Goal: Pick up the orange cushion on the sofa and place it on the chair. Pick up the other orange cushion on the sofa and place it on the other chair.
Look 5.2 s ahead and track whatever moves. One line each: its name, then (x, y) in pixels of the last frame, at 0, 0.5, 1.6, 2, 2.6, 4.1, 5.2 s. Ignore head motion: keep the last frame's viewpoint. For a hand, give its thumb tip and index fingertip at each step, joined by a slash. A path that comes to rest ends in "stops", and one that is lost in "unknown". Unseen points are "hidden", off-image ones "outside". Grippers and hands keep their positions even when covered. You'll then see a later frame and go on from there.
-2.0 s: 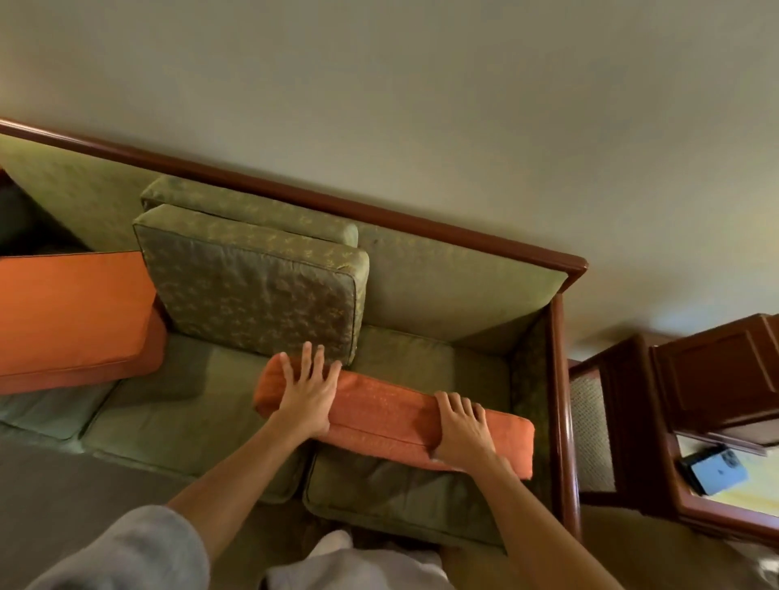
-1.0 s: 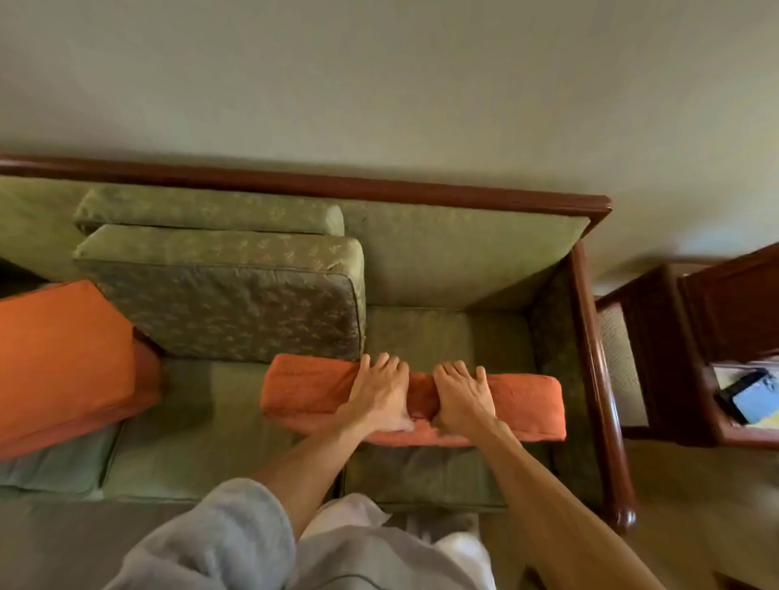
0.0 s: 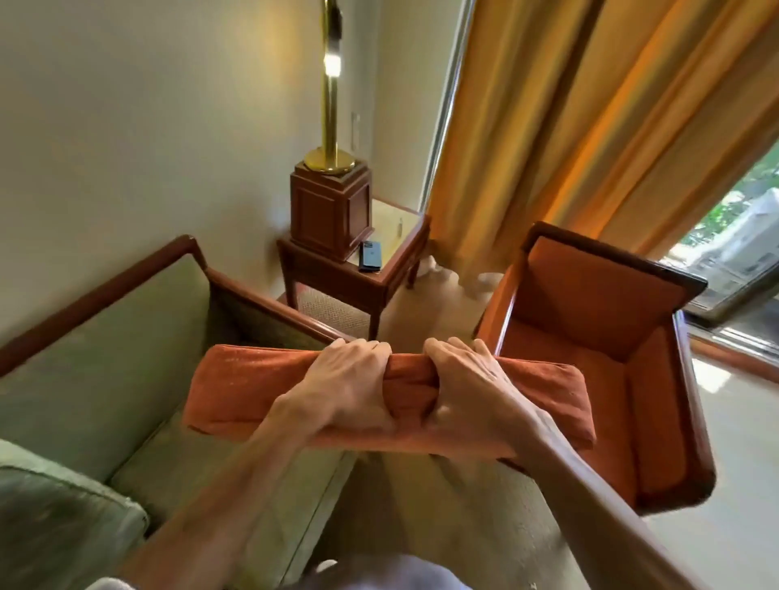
orange cushion: (402, 399) (610, 438) (679, 260) (628, 269) (622, 277) (745, 241) hidden
left hand: (405, 423)/(390, 373) (618, 458)/(599, 397) (684, 263)/(677, 239) (618, 262)/(613, 239) (595, 271)/(603, 244) (614, 219)/(564, 184) unknown
right hand: (394, 418)/(435, 382) (649, 453)/(666, 409) (708, 258)/(711, 242) (642, 269)/(645, 253) (615, 283)/(612, 253) (596, 216)/(592, 193) unknown

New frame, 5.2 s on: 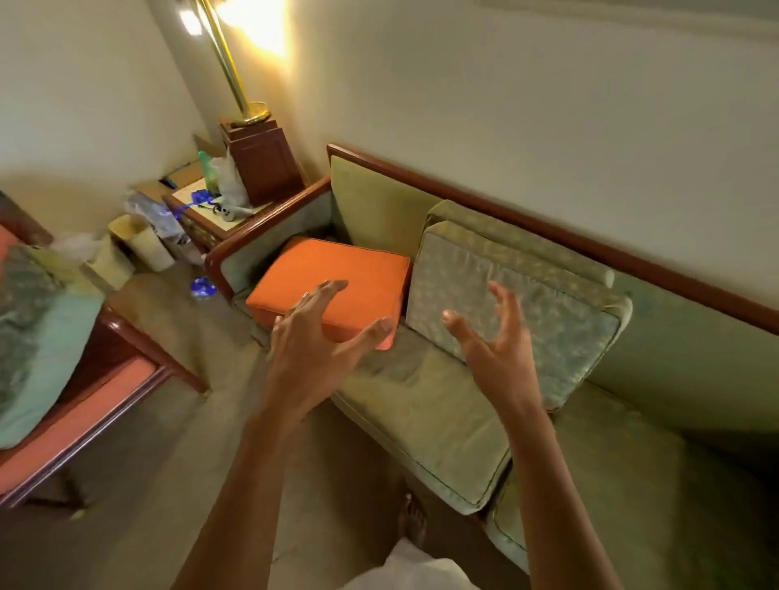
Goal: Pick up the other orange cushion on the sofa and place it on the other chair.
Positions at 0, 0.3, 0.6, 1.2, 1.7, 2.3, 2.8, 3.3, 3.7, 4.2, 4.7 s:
orange cushion with zipper: (338, 287) (338, 287) (338, 287) (338, 287) (334, 283) (323, 259) (295, 260) (326, 264) (331, 265) (334, 261) (329, 211)
left hand: (388, 318)/(348, 273) (318, 245)/(290, 230) (297, 210)/(282, 203) (324, 226)/(321, 227) (326, 245)/(328, 253) (314, 227)/(314, 231) (271, 255)/(281, 229) (298, 254)/(322, 221) (294, 249)/(318, 214) (364, 319)/(395, 284) (308, 221)/(335, 182)
right hand: (447, 310)/(491, 275) (376, 241)/(407, 219) (352, 216)/(377, 202) (342, 224)/(364, 223) (339, 242)/(362, 259) (331, 229)/(359, 235) (291, 268)/(333, 246) (335, 295)/(381, 264) (351, 308)/(393, 281) (354, 311)/(399, 282) (293, 205)/(330, 161)

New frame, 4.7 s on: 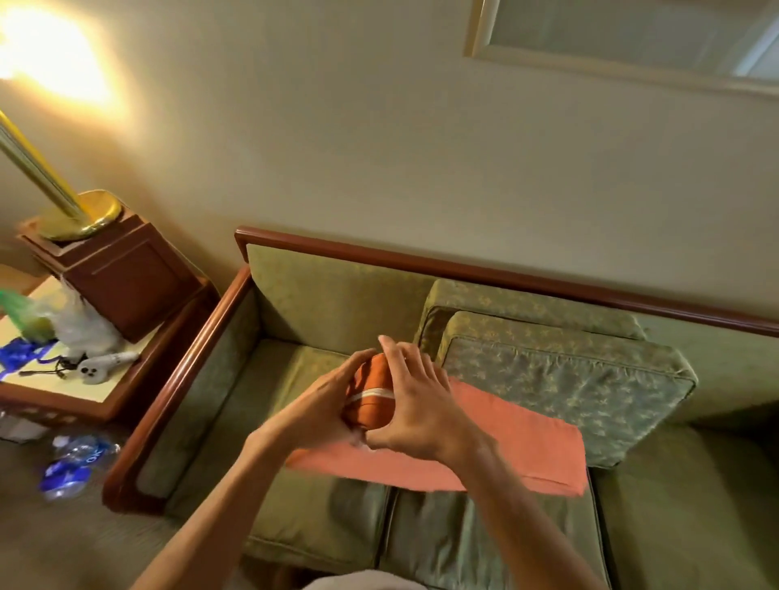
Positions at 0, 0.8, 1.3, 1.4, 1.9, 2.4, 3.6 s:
orange cushion with zipper: (432, 432) (339, 408) (349, 412) (360, 420) (347, 414) (332, 415) (337, 403)
left hand: (376, 442)/(381, 353) (412, 436)/(419, 350) (429, 440)/(429, 340) (396, 427)/(396, 320) (277, 403)/(282, 325) (296, 430)/(300, 358) (320, 413)/(323, 371)
right hand: (362, 441)/(383, 336) (429, 444)/(453, 356) (417, 419)/(429, 351) (389, 413)/(397, 336) (347, 429)/(373, 360) (370, 451)/(392, 381) (345, 421)/(365, 379)

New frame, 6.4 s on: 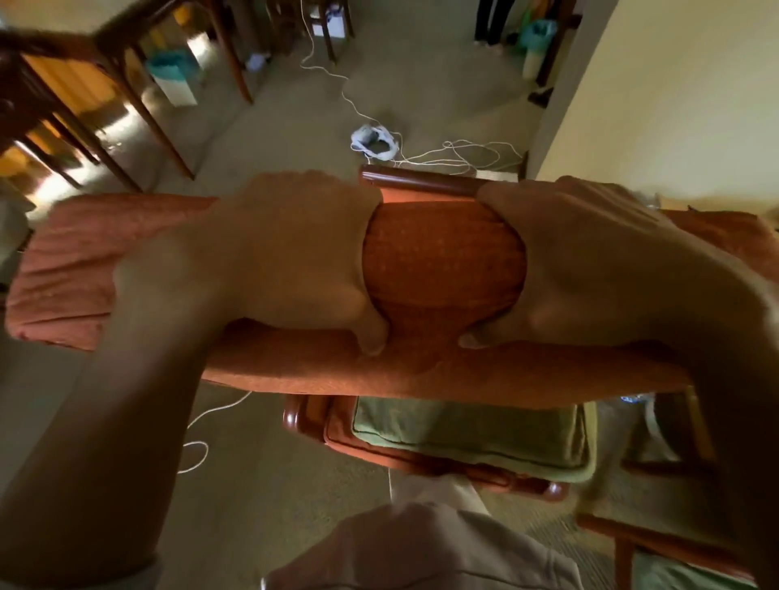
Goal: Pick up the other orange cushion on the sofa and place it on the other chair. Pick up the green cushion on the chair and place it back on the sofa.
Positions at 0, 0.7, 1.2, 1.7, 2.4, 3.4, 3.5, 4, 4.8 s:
orange cushion with zipper: (420, 298) (470, 173) (458, 244) (457, 240) (449, 240) (449, 240) (449, 240) (449, 240) hidden
green patterned cushion with zipper: (475, 432) (475, 432) (475, 432) (475, 432) (476, 431) (476, 433) (488, 447) outside outside
left hand: (389, 358)/(381, 264) (458, 155)/(450, 118) (452, 231)/(445, 191) (405, 225)/(408, 177) (423, 294)/(415, 272) (408, 408)/(442, 355) (418, 427)/(463, 371) outside outside
right hand: (464, 328)/(469, 226) (488, 153)/(502, 113) (474, 231)/(488, 195) (503, 222)/(512, 194) (461, 298)/(480, 304) (441, 438)/(478, 401) (450, 471)/(500, 434) outside outside

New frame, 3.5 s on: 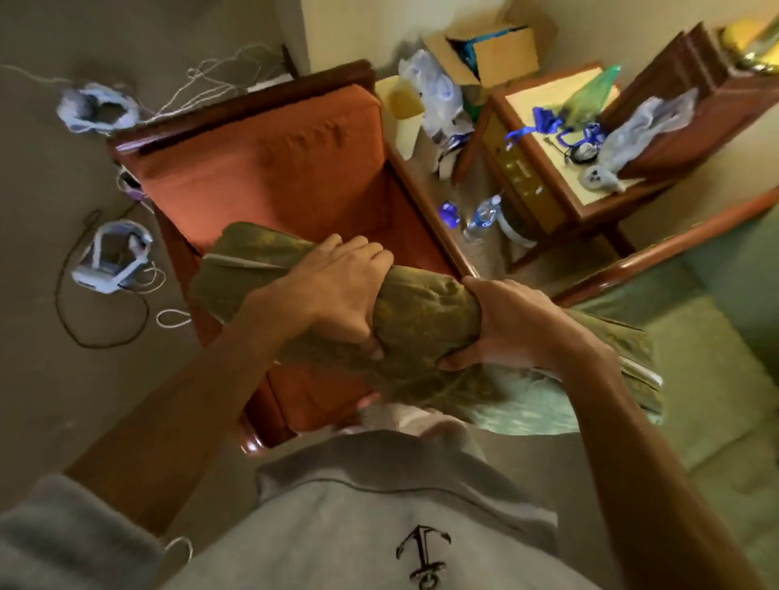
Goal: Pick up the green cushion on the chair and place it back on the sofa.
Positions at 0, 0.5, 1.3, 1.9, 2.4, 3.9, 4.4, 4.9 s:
green patterned cushion with zipper: (426, 331) (579, 375) (722, 396) (684, 372) (732, 389) outside outside outside
left hand: (385, 360)/(386, 285) (666, 421)/(686, 335) outside outside outside outside outside outside
right hand: (437, 370)/(450, 311) (739, 468)/(742, 391) outside outside outside outside outside outside

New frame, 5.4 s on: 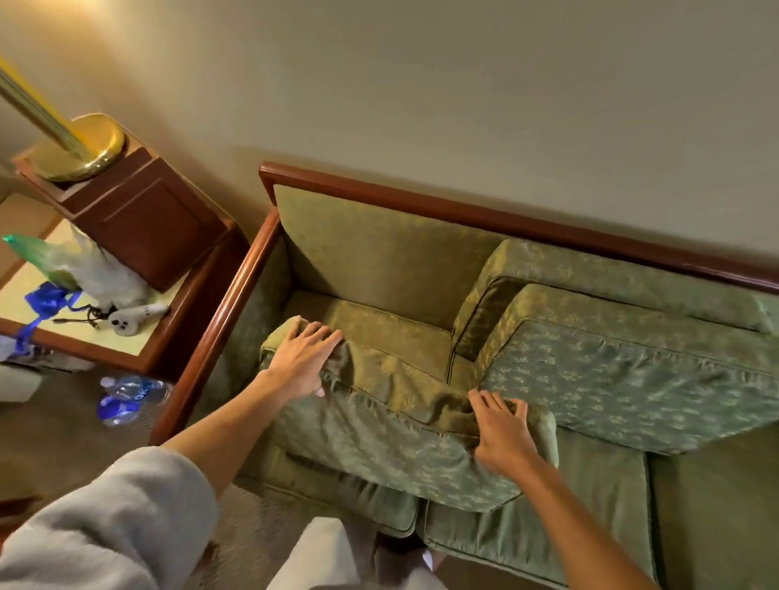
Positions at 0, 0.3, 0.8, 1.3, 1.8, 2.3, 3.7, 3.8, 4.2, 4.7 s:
green patterned cushion with zipper: (399, 420) (378, 391) (376, 274) (379, 270) (360, 269) (360, 269) (360, 269) (360, 269) (360, 269) hidden
green patterned cushion: (631, 371) (631, 371) (631, 371) (631, 371) (631, 371) (631, 371) (629, 386) (638, 388) (776, 406) outside
left hand: (328, 397)/(341, 330) (288, 361)/(306, 312) (302, 263)/(306, 202) (319, 246)/(320, 187) (325, 230)/(314, 192) (504, 388)/(487, 325) (637, 406)/(615, 338) (657, 411)/(633, 342) outside outside
right hand: (478, 440)/(467, 394) (449, 380)/(435, 349) (428, 282)/(434, 228) (429, 267)/(441, 216) (479, 280)/(524, 238) (753, 449)/outside (726, 416)/(727, 365) (743, 421)/(743, 367) outside outside

